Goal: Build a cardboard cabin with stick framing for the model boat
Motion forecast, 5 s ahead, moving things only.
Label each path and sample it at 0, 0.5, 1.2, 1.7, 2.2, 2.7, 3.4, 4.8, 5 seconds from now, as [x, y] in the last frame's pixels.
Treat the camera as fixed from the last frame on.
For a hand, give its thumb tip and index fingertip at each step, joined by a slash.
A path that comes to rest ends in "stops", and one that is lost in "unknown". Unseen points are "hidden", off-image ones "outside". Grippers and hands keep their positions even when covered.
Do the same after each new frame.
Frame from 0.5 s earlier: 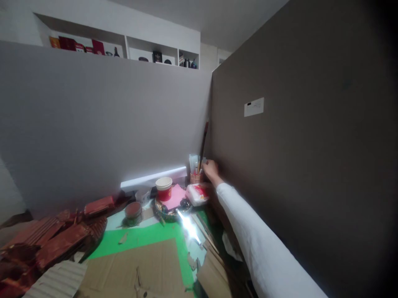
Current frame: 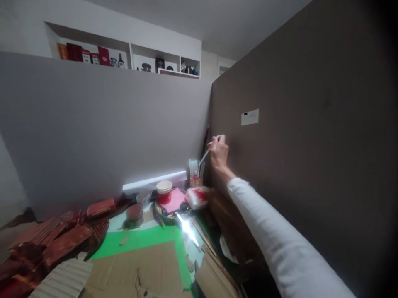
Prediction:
long translucent glue stick: [208, 152] [281, 297] outside outside hidden hidden hidden hidden hidden
right hand: [209, 139]/[212, 138] [284, 253]/[291, 260] outside outside unknown

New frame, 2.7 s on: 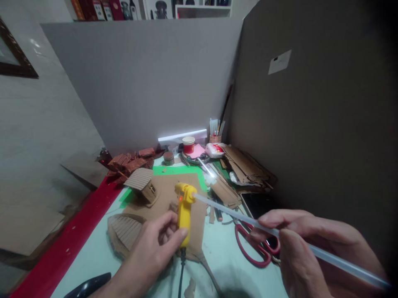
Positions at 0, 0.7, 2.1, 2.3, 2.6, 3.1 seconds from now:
yellow hot glue gun: [185, 204] [189, 205] [206, 216] [203, 202] [199, 183] [194, 178]
long translucent glue stick: [274, 233] [278, 221] [259, 255] [252, 224] [243, 182] [232, 185]
left hand: [188, 225]/[181, 235] [191, 229]/[185, 238] [191, 263]/[194, 263] [189, 267]/[192, 257] [123, 196]/[123, 195] [127, 191]/[123, 175]
right hand: [281, 226]/[288, 236] [254, 211]/[253, 210] unknown

